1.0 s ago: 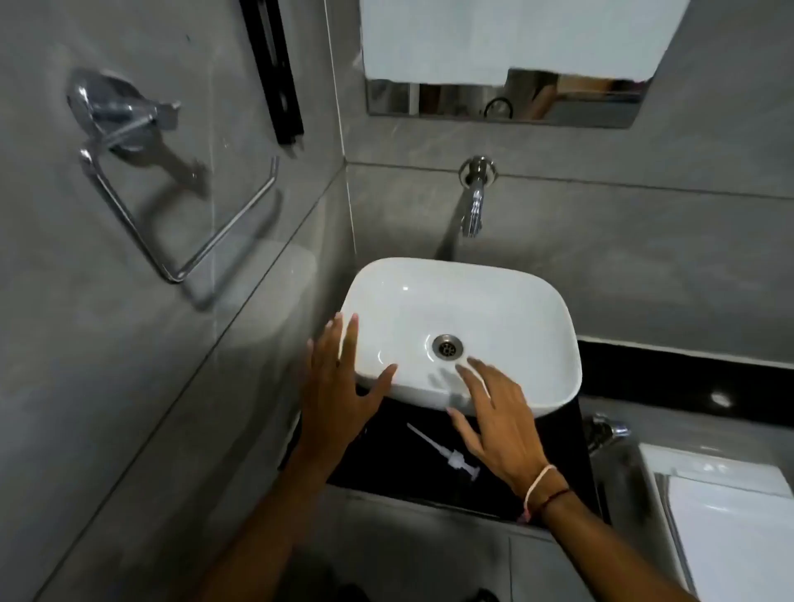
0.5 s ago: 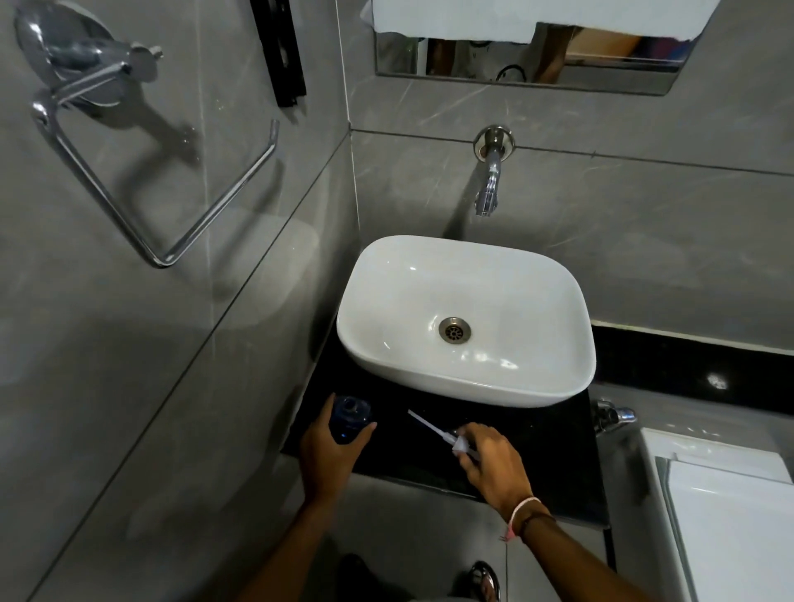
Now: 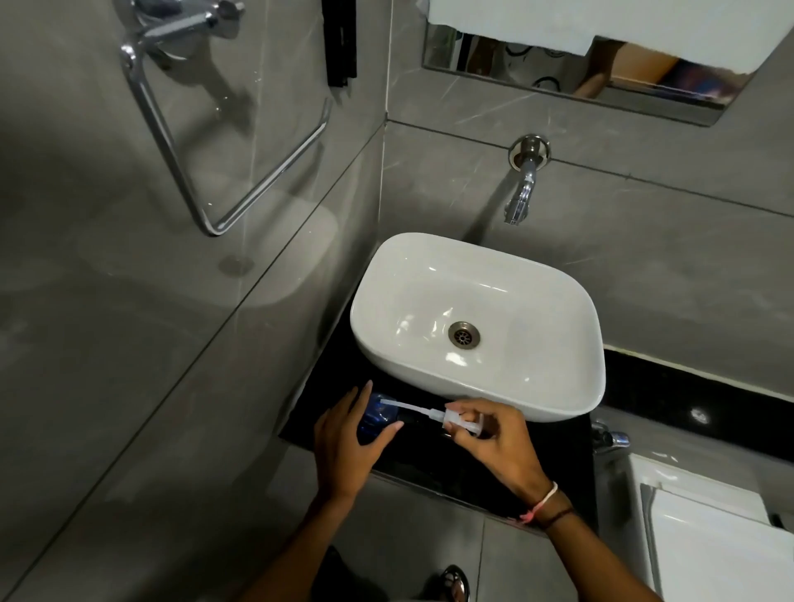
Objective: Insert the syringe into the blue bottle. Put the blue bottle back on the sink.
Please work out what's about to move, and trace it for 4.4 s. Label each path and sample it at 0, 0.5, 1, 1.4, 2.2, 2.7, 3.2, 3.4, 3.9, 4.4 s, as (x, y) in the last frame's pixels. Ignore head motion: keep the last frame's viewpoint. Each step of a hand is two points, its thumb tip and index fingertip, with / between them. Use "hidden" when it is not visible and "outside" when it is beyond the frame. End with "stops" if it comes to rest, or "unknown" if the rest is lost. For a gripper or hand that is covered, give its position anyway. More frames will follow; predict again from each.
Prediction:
white syringe-like pump with tube: (447, 417) (386, 386) (373, 397) (377, 399) (374, 399) (374, 397) (372, 398) (372, 396) (374, 389) (381, 400)
left hand: (400, 423)/(368, 384) (395, 425)/(364, 389) (385, 425)/(365, 389) (383, 426)/(365, 387) (387, 429)/(368, 384) (374, 424)/(365, 390) stops
right hand: (447, 426)/(444, 411) (391, 397)/(372, 346) (369, 420)/(373, 388) (372, 430)/(379, 393) (378, 409)/(375, 390) (371, 407)/(373, 386) (367, 406)/(367, 392) (366, 406)/(375, 380) (367, 391)/(361, 368) (382, 422)/(392, 418)

